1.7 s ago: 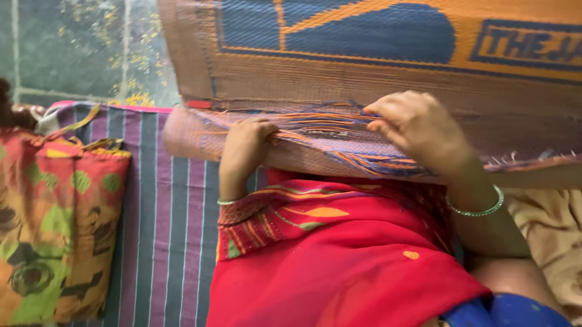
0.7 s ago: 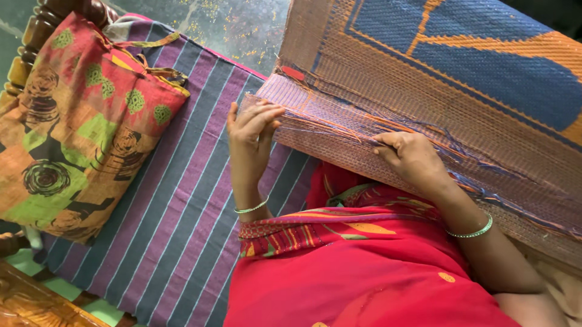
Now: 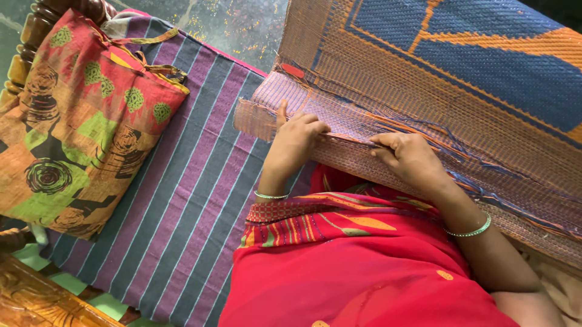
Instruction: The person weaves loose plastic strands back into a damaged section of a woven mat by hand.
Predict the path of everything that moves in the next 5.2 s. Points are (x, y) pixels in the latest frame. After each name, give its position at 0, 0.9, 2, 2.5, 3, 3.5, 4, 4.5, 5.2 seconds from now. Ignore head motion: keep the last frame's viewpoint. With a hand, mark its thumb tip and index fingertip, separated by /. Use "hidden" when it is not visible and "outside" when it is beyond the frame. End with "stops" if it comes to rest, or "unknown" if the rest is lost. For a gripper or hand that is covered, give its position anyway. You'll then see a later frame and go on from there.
bunch of loose orange and blue plastic strands: (346, 138) (336, 138) (339, 137) (341, 136) (333, 133) (335, 133) (334, 134) (315, 125) (315, 125)
left hand: (320, 137)/(326, 131) (319, 136)/(326, 133) (328, 146)/(324, 136) (329, 141)/(323, 134) (328, 142)/(322, 134) (328, 140)/(330, 122) (327, 138)/(325, 126) (261, 108)/(256, 106) (254, 109)/(253, 105)
right hand: (372, 152)/(372, 140) (349, 147)/(352, 139) (350, 152)/(355, 155) (360, 136)/(359, 130) (344, 136)/(339, 133) (349, 124)/(347, 118) (346, 142)/(342, 130) (350, 136)/(348, 128) (349, 137)/(349, 129)

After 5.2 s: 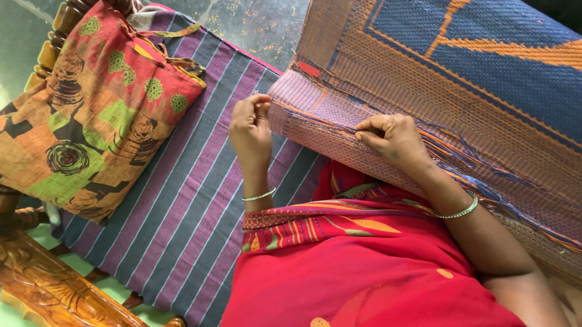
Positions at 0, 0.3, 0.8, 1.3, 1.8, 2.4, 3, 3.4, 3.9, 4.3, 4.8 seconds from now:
bunch of loose orange and blue plastic strands: (325, 122) (325, 122) (328, 124) (333, 124) (337, 128) (334, 130) (340, 135) stops
left hand: (266, 102)/(266, 97) (276, 111)/(276, 96) (295, 119)/(294, 109) (310, 106)/(306, 101) (320, 96)/(318, 96) (319, 90)/(318, 88) (340, 141)/(334, 131) (338, 142)/(334, 136) (338, 138)/(335, 133) stops
right hand: (358, 136)/(358, 129) (358, 137)/(358, 129) (358, 138)/(358, 129) (357, 138)/(356, 131) (356, 144)/(347, 129) (349, 151)/(335, 127) (349, 149)/(339, 135) (348, 148)/(344, 140) (349, 145)/(343, 137) (351, 144)/(348, 132) (350, 147)/(346, 128)

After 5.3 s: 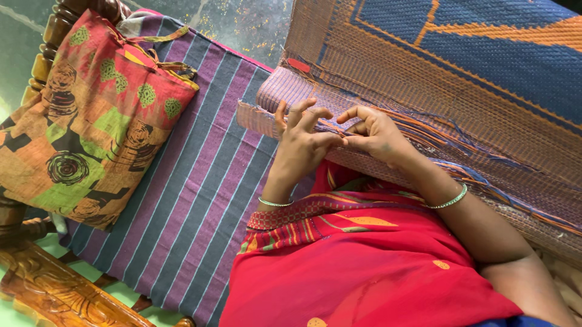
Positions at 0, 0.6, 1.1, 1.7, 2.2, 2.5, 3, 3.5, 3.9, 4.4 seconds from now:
bunch of loose orange and blue plastic strands: (334, 129) (335, 131) (335, 132) (336, 134) (337, 135) (333, 135) (331, 135) (335, 134) (338, 135) (343, 137)
left hand: (335, 142)/(338, 143) (339, 143)/(339, 139) (339, 146)/(337, 144) (339, 147)/(337, 145) (331, 138)/(330, 132) (319, 131)/(320, 128) (325, 130)/(322, 126) (331, 134)/(328, 130) (333, 136)/(329, 132) (332, 145)/(339, 132)
right hand: (343, 141)/(340, 122) (344, 141)/(340, 120) (344, 143)/(339, 118) (345, 145)/(338, 110) (343, 145)/(337, 109) (342, 149)/(334, 117) (335, 146)/(332, 134) (341, 129)/(341, 132) (346, 123)/(351, 122) (350, 123)/(352, 123)

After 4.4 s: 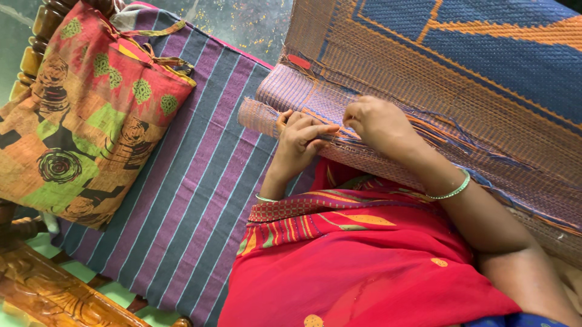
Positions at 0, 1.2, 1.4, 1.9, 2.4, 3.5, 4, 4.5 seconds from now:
bunch of loose orange and blue plastic strands: (340, 134) (333, 135) (333, 135) (332, 129) (325, 123) (325, 126) (328, 132) (324, 134)
left hand: (329, 141)/(336, 128) (328, 134)/(328, 129) (326, 134)/(329, 129) (327, 132)/(326, 123) (317, 140)/(322, 137) (332, 141)/(324, 141) (325, 137)/(321, 133) (321, 135)/(317, 133)
right hand: (347, 119)/(349, 119) (339, 143)/(338, 127) (340, 143)/(337, 124) (340, 143)/(334, 121) (341, 141)/(336, 120) (338, 141)/(335, 120) (339, 140)/(335, 127) (331, 141)/(327, 132)

